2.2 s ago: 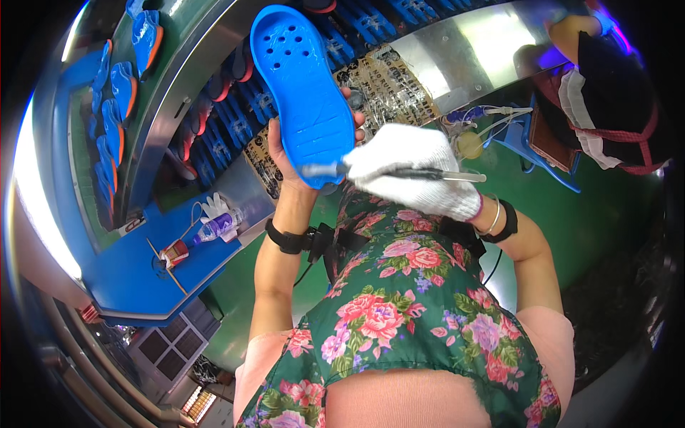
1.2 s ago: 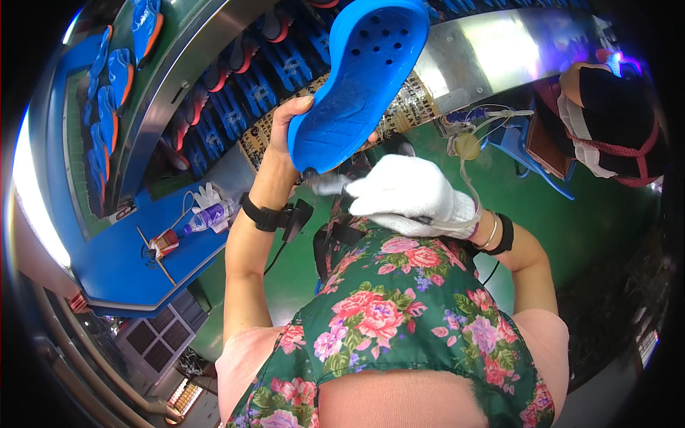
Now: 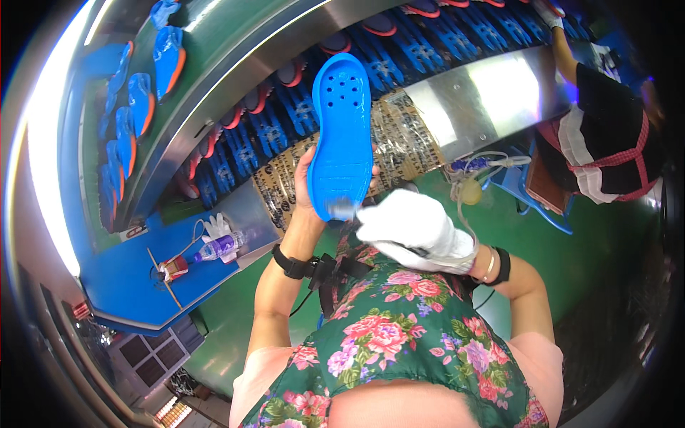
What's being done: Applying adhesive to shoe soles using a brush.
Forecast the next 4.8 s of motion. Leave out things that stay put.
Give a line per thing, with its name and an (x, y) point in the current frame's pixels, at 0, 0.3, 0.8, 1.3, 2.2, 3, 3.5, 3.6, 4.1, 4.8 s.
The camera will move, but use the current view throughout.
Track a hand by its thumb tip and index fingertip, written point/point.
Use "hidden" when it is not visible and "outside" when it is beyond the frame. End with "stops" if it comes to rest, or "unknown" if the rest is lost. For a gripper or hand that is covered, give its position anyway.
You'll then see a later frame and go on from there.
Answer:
blue shoe sole with orange trim: (342, 139) (327, 120) (199, 36) (200, 20) stops
blue shoe sole with orange trim: hidden hidden hidden hidden outside (373, 150) (388, 173) (385, 170) (372, 156) (362, 154)
black-handled glue brush: (383, 230) (381, 216) (402, 168) (399, 168) (433, 170) (457, 157) (445, 143) (430, 147) (415, 189) (425, 210)
left hand: (306, 143)/(360, 134) (290, 131)/(351, 114) (171, 61)/(226, 19) (195, 50)/(248, 13) outside (319, 143)/(387, 128) (322, 157)/(397, 135) (331, 153)/(383, 130) (321, 156)/(372, 135) (309, 152)/(381, 134)
right hand: (379, 234)/(369, 227) (376, 227)/(369, 219) (405, 172)/(399, 160) (392, 172)/(389, 161) (428, 171)/(423, 162) (461, 173)/(459, 153) (428, 150)/(425, 126) (416, 164)/(411, 141) (409, 197)/(406, 179) (420, 218)/(417, 206)

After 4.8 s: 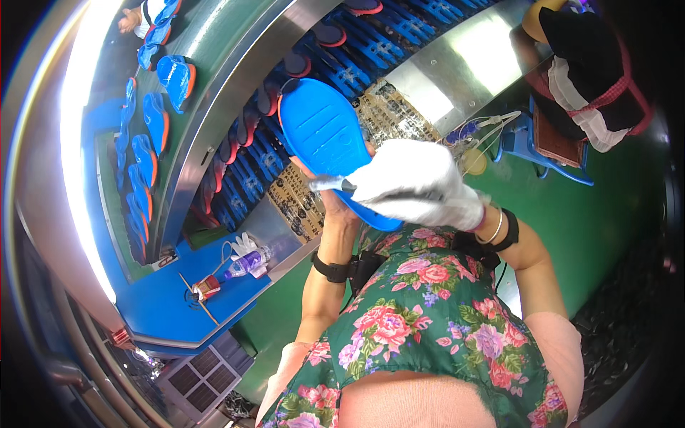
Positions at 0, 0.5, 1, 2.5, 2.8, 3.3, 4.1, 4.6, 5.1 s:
blue shoe sole with orange trim: (335, 153) (321, 150) (317, 138) (386, 145) (365, 133) (357, 144) (328, 138) (311, 122) (315, 130)
black-handled glue brush: (377, 189) (392, 179) (388, 208) (415, 140) (411, 148) (370, 114) (369, 134) (366, 174) (385, 163)
left hand: (288, 162)/(349, 131) (272, 161)/(345, 134) (264, 152)/(333, 122) (362, 143)/(381, 130) (319, 149)/(361, 125) (330, 157)/(367, 131) (302, 145)/(342, 112) (286, 141)/(337, 100) (281, 141)/(333, 104)
right hand: (375, 197)/(365, 187) (384, 197)/(374, 186) (385, 217)/(372, 212) (416, 146)/(408, 135) (405, 157)/(401, 145) (376, 135)/(357, 113) (367, 154)/(354, 133) (366, 182)/(353, 172) (378, 182)/(370, 172)

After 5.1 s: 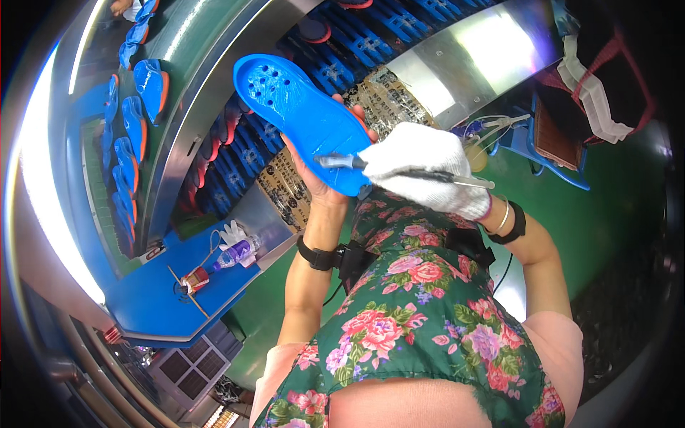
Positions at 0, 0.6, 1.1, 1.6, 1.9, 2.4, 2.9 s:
blue shoe sole with orange trim: (310, 124) (316, 110) (354, 109) (339, 100) (334, 103) (341, 114) (224, 85)
black-handled glue brush: (389, 169) (390, 210) (393, 205) (386, 202) (387, 195) (382, 127) (433, 112)
left hand: (273, 135)/(332, 96) (276, 130)/(350, 101) (300, 113)/(363, 102) (292, 109)/(361, 89) (290, 109)/(356, 88) (304, 121)/(356, 105) (177, 140)/(245, 57)
right hand: (380, 188)/(372, 179) (386, 220)/(378, 212) (391, 218)/(383, 212) (382, 211)/(375, 203) (384, 197)/(379, 187) (382, 140)/(364, 132) (439, 115)/(435, 101)

